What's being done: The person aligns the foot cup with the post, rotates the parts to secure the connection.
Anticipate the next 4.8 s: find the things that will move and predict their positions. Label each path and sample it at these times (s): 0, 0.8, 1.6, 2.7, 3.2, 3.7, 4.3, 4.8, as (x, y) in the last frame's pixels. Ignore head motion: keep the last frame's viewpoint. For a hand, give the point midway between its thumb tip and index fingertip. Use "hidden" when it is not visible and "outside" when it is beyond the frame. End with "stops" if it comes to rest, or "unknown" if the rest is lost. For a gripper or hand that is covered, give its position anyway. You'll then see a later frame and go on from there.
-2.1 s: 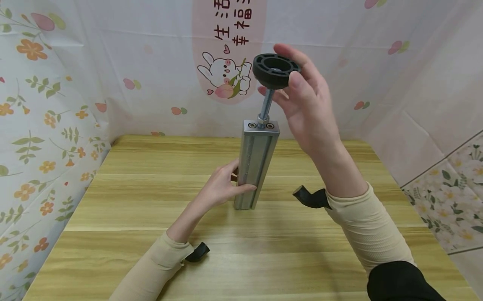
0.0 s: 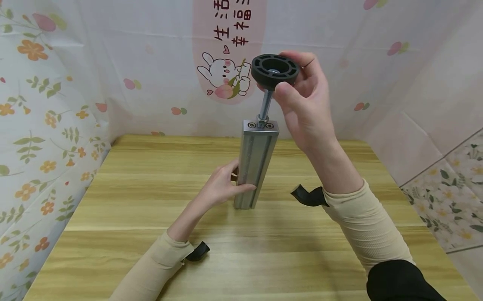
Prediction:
right hand: (285, 69) (283, 67) (278, 63) (270, 114) (253, 140) stops

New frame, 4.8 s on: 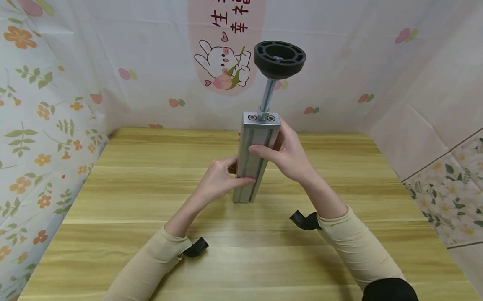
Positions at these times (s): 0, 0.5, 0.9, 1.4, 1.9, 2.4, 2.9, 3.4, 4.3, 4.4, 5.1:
black foot cup with threaded stem: (278, 66) (295, 71) (316, 71) (337, 80) (349, 98) (352, 111) (351, 120) (352, 126) (351, 130) stops
right hand: (252, 134) (258, 134) (263, 133) (270, 135) (275, 138) (280, 144) (281, 150) (282, 151) stops

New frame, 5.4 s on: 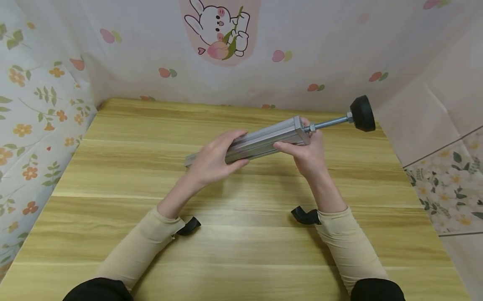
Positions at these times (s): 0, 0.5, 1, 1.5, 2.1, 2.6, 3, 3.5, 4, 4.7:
silver aluminum post: (248, 145) (248, 146) (249, 146) (249, 145) (249, 146) (248, 146) (245, 146) (241, 147) (233, 147) (227, 150)
black foot cup with threaded stem: (356, 115) (356, 115) (355, 115) (356, 115) (356, 116) (356, 114) (356, 114) (352, 116) (342, 120) (334, 133)
left hand: (250, 147) (267, 146) (272, 147) (273, 146) (268, 140) (269, 141) (270, 139) (266, 139) (259, 139) (256, 144)
right hand: (282, 136) (282, 136) (282, 137) (282, 137) (281, 136) (280, 135) (282, 133) (284, 137) (282, 141) (282, 151)

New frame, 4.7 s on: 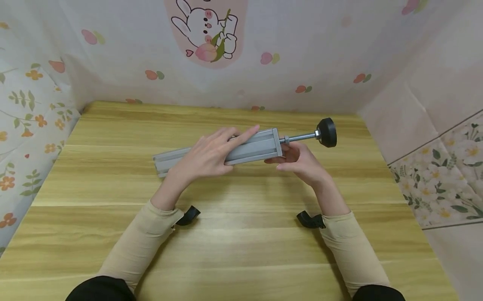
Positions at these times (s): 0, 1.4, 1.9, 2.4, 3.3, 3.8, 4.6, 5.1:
silver aluminum post: (218, 153) (205, 159) stops
black foot cup with threaded stem: (322, 134) (299, 158) (292, 163) stops
left hand: (247, 146) (234, 157) (231, 159) stops
right hand: (272, 153) (298, 156) (296, 163) (294, 165) (293, 169) (293, 169) stops

